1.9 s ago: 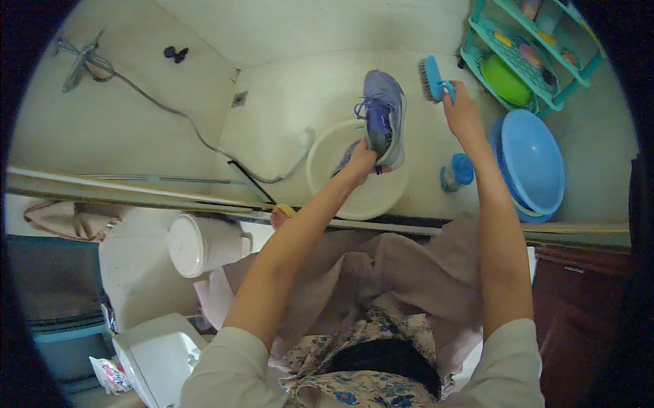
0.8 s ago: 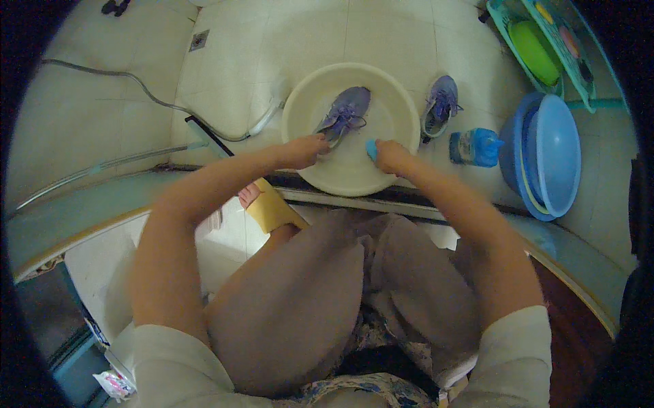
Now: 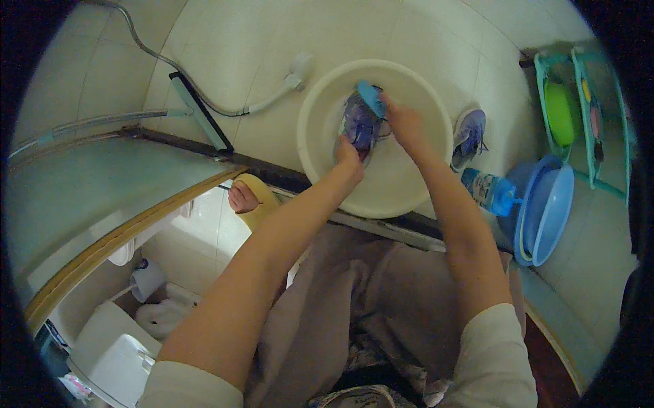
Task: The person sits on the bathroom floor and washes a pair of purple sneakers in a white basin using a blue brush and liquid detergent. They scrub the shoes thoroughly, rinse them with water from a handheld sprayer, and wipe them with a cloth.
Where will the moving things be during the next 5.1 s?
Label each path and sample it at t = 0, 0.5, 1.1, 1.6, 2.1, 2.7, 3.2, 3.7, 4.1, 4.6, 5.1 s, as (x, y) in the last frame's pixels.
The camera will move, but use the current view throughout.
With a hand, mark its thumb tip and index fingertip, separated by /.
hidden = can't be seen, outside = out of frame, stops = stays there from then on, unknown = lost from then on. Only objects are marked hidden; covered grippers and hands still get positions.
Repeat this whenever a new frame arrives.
purple sneaker: (361, 122) (362, 122) (377, 154) (376, 154) (380, 141) (370, 135) (364, 132) (368, 131) (373, 126) (371, 129) (369, 132)
blue scrub brush: (372, 100) (361, 127) (391, 114) (396, 124) (371, 131) (395, 110) (392, 113) (374, 128) (364, 131) (378, 119) (394, 107)
left hand: (341, 131)/(354, 133) (346, 134)/(356, 136) (378, 161)/(374, 168) (362, 144)/(372, 147) (345, 138)/(360, 141) (336, 130)/(354, 130) (334, 127)/(351, 128) (332, 125)/(354, 125) (330, 124)/(354, 124) (340, 124)/(358, 126) (338, 127)/(356, 128)
right hand: (387, 118)/(379, 100) (382, 134)/(364, 119) (401, 126)/(395, 116) (400, 139)/(394, 127) (386, 147)/(373, 128) (399, 131)/(390, 110) (399, 132)/(392, 113) (386, 149)/(376, 127) (379, 150)/(367, 125) (389, 138)/(381, 115) (395, 127)/(386, 105)

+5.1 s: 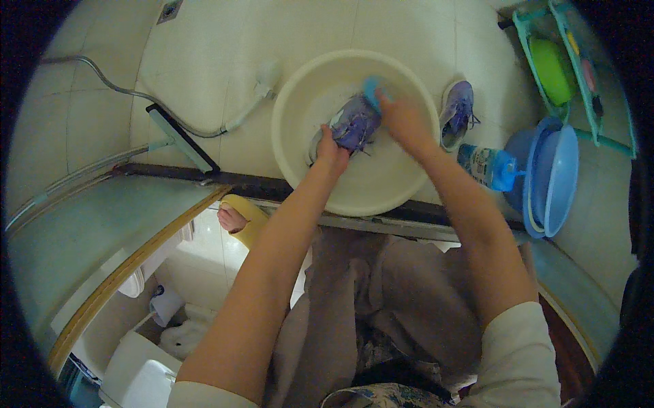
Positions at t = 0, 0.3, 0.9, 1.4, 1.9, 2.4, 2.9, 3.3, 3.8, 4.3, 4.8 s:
purple sneaker: (350, 126) (353, 126) (352, 125) (346, 121) (346, 120) (343, 117) (342, 117) (343, 119) (337, 118) (335, 120) (332, 120)
blue scrub brush: (375, 94) (377, 93) (377, 92) (367, 116) (384, 121) (374, 107) (372, 80) (368, 100) (355, 138) (353, 127) (349, 131)
left hand: (322, 125)/(341, 123) (323, 124)/(345, 121) (321, 125)/(342, 122) (341, 130)/(331, 131) (350, 134)/(341, 130) (341, 142)/(334, 135) (339, 143)/(338, 139) (345, 143)/(342, 137) (342, 137)/(341, 137) (335, 132)/(336, 136) (332, 132)/(333, 136)
right hand: (380, 115)/(366, 94) (389, 112)/(373, 88) (392, 109)/(384, 87) (366, 129)/(374, 110) (384, 124)/(396, 115) (371, 118)/(378, 100) (371, 111)/(374, 78) (367, 127)/(370, 96) (356, 148)/(362, 124) (356, 137)/(362, 118) (354, 136)/(358, 117)

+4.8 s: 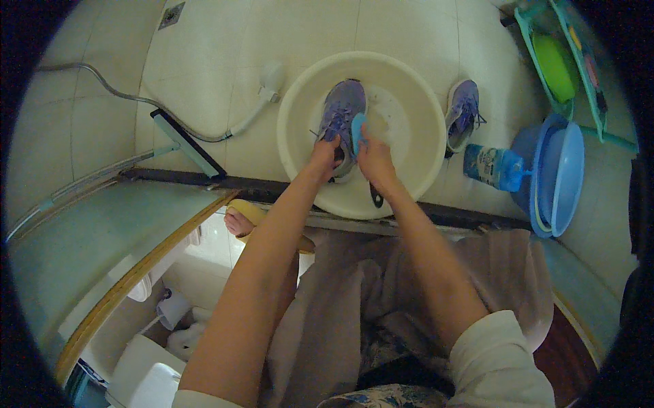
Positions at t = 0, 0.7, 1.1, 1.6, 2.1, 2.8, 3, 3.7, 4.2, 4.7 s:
blue scrub brush: (359, 134) (366, 107) (362, 112) (364, 111) (355, 137) (366, 106) (363, 127) (356, 142) (351, 162) (362, 112)
right hand: (364, 138)/(367, 119) (366, 121)/(375, 102) (360, 128)/(368, 112) (369, 118)/(378, 100) (360, 146)/(366, 125) (369, 122)/(371, 101) (366, 140)/(369, 117) (358, 152)/(363, 128) (354, 174)/(360, 153) (362, 133)/(365, 108)

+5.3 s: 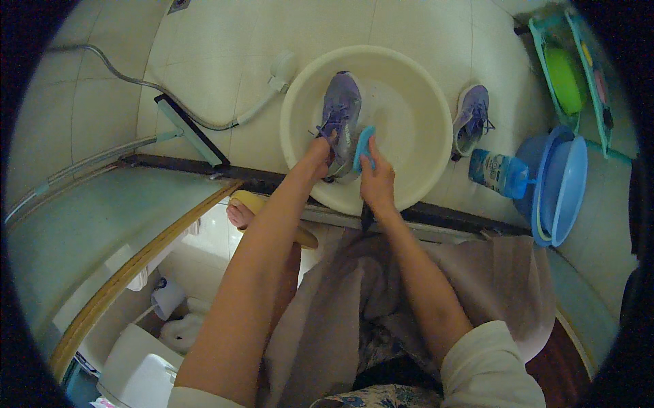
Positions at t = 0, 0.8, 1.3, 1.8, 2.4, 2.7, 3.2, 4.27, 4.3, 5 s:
purple sneaker: (340, 119) (355, 122) (354, 121) (368, 122) (375, 127) (378, 127) (368, 128) (383, 142) (384, 141) (378, 147)
blue scrub brush: (364, 149) (369, 143) (366, 108) (373, 99) (394, 104) (396, 97) (357, 115) (405, 109) (407, 106) (376, 137)
left hand: (340, 130)/(347, 133) (351, 130)/(355, 144) (365, 140)/(362, 147) (370, 145)/(364, 146) (372, 147)/(368, 149) (376, 146)/(371, 151) (356, 144)/(368, 150) (369, 143)/(372, 157) (369, 143)/(372, 157) (376, 153)/(374, 165)
right hand: (368, 153)/(378, 134) (375, 152)/(377, 127) (377, 124)/(369, 96) (384, 123)/(370, 91) (396, 123)/(391, 95) (399, 117)/(394, 91) (381, 126)/(362, 102) (414, 123)/(409, 99) (414, 118)/(410, 96) (402, 147)/(384, 123)

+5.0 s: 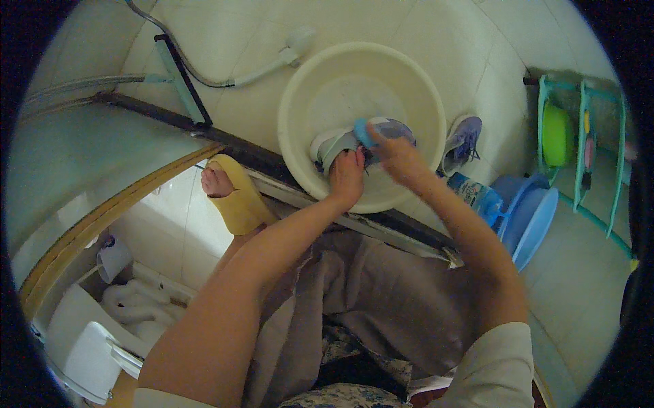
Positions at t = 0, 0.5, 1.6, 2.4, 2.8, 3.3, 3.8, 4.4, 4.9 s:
purple sneaker: (364, 144) (357, 146) (349, 135) (351, 139) (358, 139) (357, 144) (357, 141) (352, 136) (353, 124)
blue scrub brush: (365, 134) (363, 127) (383, 109) (352, 112) (374, 112) (341, 102) (330, 92) (365, 88) (383, 153)
left hand: (361, 150)/(355, 161) (359, 149)/(354, 152) (363, 119)/(351, 114) (331, 101)/(343, 101) (330, 100)/(343, 101) (344, 112)/(353, 114) (346, 111)/(352, 116) (346, 102)/(352, 115) (335, 103)/(349, 100)
right hand: (388, 149)/(377, 122) (385, 142)/(373, 118) (390, 121)/(390, 100) (359, 123)/(355, 96) (378, 124)/(370, 101) (367, 111)/(343, 89) (359, 97)/(333, 86) (387, 98)/(362, 83) (394, 165)/(388, 136)

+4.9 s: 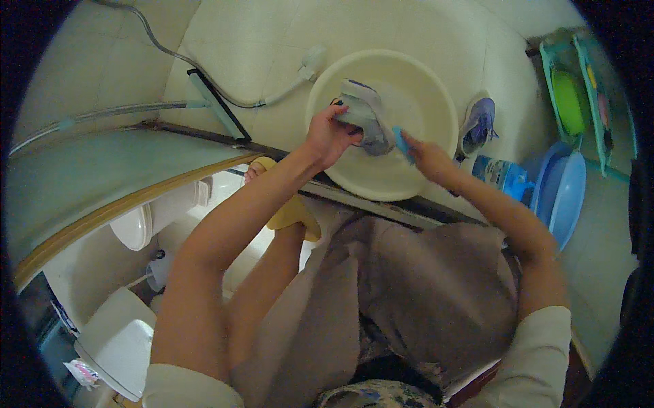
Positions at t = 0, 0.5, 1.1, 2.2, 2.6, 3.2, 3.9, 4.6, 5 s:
purple sneaker: (365, 118) (379, 139) (384, 122) (383, 131) (379, 124) (375, 104) (362, 135) (357, 133) (361, 139)
blue scrub brush: (403, 145) (387, 124) (408, 126) (392, 123) (411, 136) (418, 110) (395, 132) (387, 147) (377, 167)
left hand: (345, 103)/(358, 99) (357, 109)/(378, 114) (382, 115)/(389, 124) (375, 118)/(386, 128) (351, 102)/(371, 108) (356, 101)/(370, 102) (386, 159)/(389, 159) (376, 178)/(381, 157) (375, 187)/(378, 165)
right hand: (414, 155)/(404, 129) (409, 144)/(384, 111) (420, 149)/(408, 112) (408, 145)/(399, 110) (415, 147)/(420, 120) (424, 120)/(422, 99) (404, 138)/(399, 116) (401, 161)/(389, 127) (400, 178)/(379, 147)

